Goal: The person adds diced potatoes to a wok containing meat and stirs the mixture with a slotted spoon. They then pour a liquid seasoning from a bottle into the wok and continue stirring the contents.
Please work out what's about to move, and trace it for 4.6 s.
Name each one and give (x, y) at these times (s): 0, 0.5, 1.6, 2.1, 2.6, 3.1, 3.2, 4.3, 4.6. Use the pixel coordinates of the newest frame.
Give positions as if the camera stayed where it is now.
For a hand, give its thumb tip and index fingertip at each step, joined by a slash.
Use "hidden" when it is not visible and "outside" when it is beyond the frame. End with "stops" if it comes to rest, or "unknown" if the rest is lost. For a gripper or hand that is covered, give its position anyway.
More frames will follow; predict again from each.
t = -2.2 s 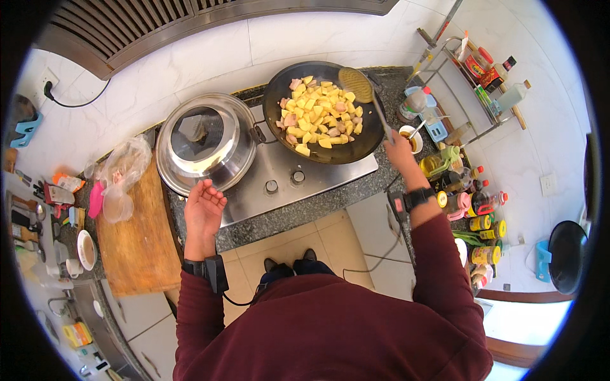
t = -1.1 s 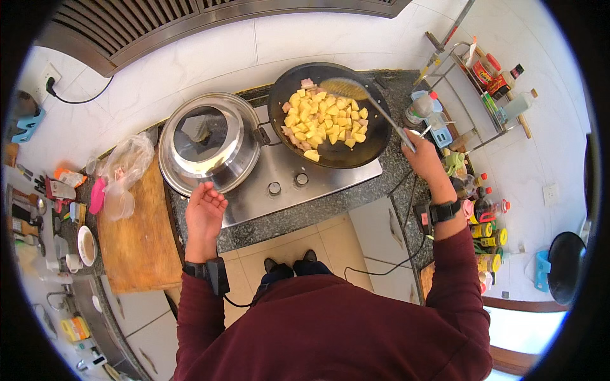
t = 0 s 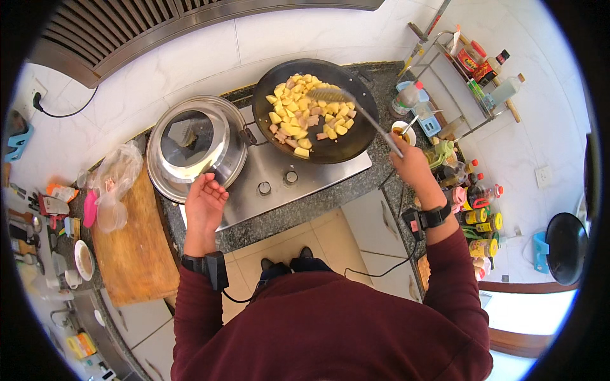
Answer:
metal slotted spoon: (355, 103) (326, 106) (344, 80) (361, 132) (371, 100) (336, 113) (348, 117) (337, 117) (356, 87)
left hand: (201, 176)/(210, 177) (193, 185)/(201, 185) unknown
right hand: (392, 153)/(392, 133) (356, 143)/(358, 145) (368, 119)/(369, 106) (432, 167)/(421, 146) (392, 152)/(396, 139) (379, 161)/(378, 152) (407, 174)/(406, 152) (359, 159)/(357, 153) (371, 126)/(370, 118)

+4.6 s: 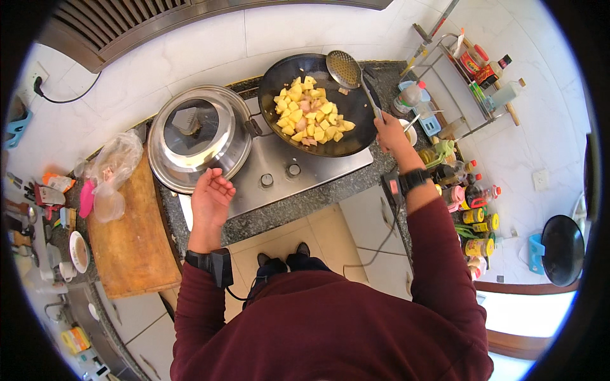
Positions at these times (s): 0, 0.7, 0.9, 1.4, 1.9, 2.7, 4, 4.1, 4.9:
metal slotted spoon: (361, 83) (366, 129) (342, 120) (300, 103) (284, 120) (307, 92) (318, 88) (320, 74) (293, 109)
left hand: (207, 170)/(217, 173) (268, 154)/(278, 157) (282, 153)/(291, 157) (335, 139)/(341, 147) (293, 147)/(293, 157) (293, 130)/(280, 126) (285, 120)/(272, 113) (294, 103)/(282, 96) (248, 138)/(239, 127)
right hand: (376, 122)/(374, 114) (430, 168)/(422, 144) (392, 160)/(387, 141) (339, 166)/(341, 144) (367, 176)/(361, 172) (384, 180)/(378, 179) (392, 192)/(386, 194) (389, 192)/(384, 193) (368, 193)/(362, 194)

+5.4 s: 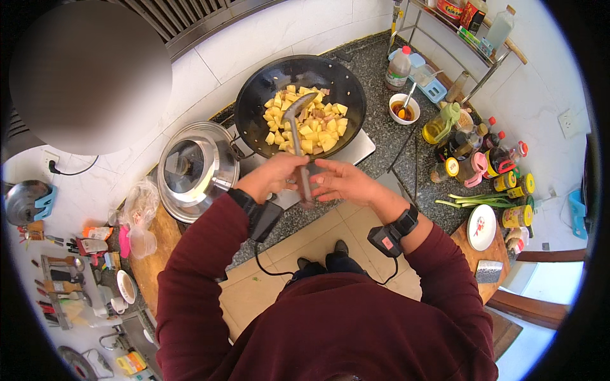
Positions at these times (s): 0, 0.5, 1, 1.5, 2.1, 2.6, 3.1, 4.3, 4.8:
metal slotted spoon: (293, 124) (342, 100) (330, 116) (327, 89) (327, 126) (330, 70) (319, 100) (317, 115) (305, 108)
left hand: (305, 156)/(306, 164) (265, 161)/(282, 167) (251, 180)/(264, 182) (239, 198)/(250, 199) (244, 189)/(255, 192) (243, 198)/(252, 200) (247, 196)/(255, 198) (251, 190)/(259, 193) (249, 189)/(257, 192)
right hand: (319, 179)/(314, 167) (399, 151)/(399, 137) (378, 151)/(376, 136) (346, 113)/(349, 122) (400, 161)/(394, 141) (363, 108)/(368, 109) (383, 122)/(381, 113) (359, 144)/(361, 142) (353, 139)/(353, 124)

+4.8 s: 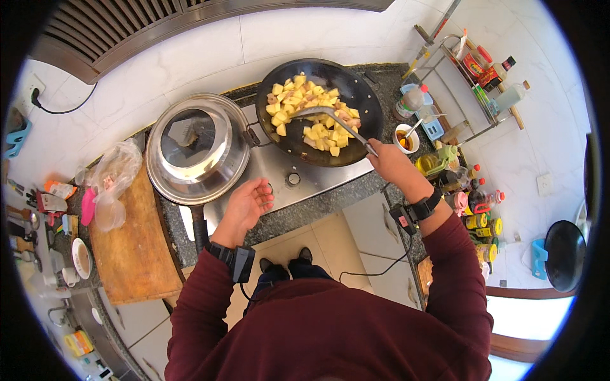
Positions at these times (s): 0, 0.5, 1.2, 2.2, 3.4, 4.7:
metal slotted spoon: (333, 114) (333, 97) (347, 113) (361, 145) (349, 128) (335, 114)
left hand: (257, 179)/(265, 184) (252, 185)/(260, 189) (254, 182)/(263, 186) (244, 182)/(253, 187) (237, 189)/(249, 193) (238, 196)/(244, 199)
right hand: (371, 156)/(372, 142) (358, 125)/(362, 133) (382, 153)/(384, 143) (416, 183)/(413, 168) (387, 169)/(386, 152) (375, 147)/(372, 131)

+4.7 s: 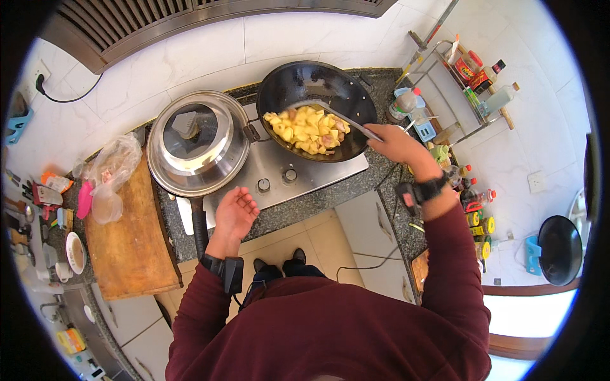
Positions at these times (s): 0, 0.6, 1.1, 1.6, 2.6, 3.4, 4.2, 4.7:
metal slotted spoon: (332, 111) (351, 109) (329, 102) (353, 132) (363, 122) (321, 119) (406, 138) (446, 234)
left hand: (237, 189)/(243, 192) (241, 187)/(249, 190) (237, 191)/(244, 194) (241, 184)/(248, 187) (239, 186)/(246, 190) (241, 186)/(248, 190) (274, 186)/(280, 193) (319, 212)/(324, 219)
right hand: (369, 143)/(366, 128) (379, 150)/(380, 136) (354, 133)/(351, 136) (404, 172)/(400, 155) (397, 164)/(398, 148) (349, 168)/(352, 152) (396, 206)/(386, 197) (431, 283)/(429, 285)

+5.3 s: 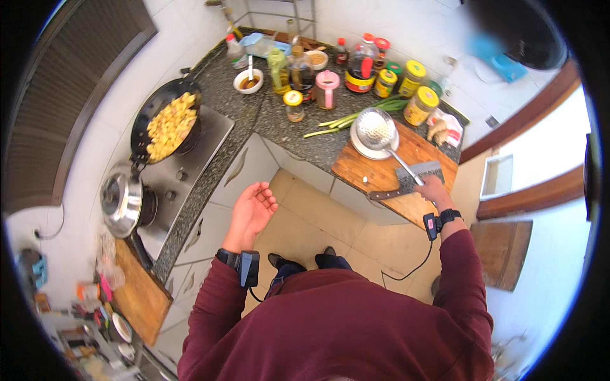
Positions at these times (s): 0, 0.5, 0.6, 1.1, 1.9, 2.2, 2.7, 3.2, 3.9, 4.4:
metal slotted spoon: (389, 149) (385, 130) (386, 132) (391, 142) (391, 142) (391, 142) (391, 142) (391, 142) (391, 142) hidden
large dark sauce bottle with gold cap: (301, 71) (301, 71) (301, 71) (301, 71) (301, 71) (301, 71) (301, 71) (301, 71) (303, 68) (289, 34)
left hand: (256, 183)/(264, 186) (236, 206)/(245, 208) (226, 211)/(234, 213) (160, 298)/(164, 298) (160, 352)/(161, 345) (158, 350)/(160, 345) (145, 262)/(150, 262) (170, 175)/(174, 176) (193, 161)/(198, 161) (192, 128)/(199, 130)
right hand: (416, 187)/(420, 190) (421, 164)/(426, 157) (422, 156)/(427, 147) (289, 178)/(289, 174) (169, 217)/(179, 225) (167, 218)/(174, 225) (288, 138)/(286, 139) (320, 94)/(320, 94) (305, 69)/(304, 73) (307, 27)/(304, 37)

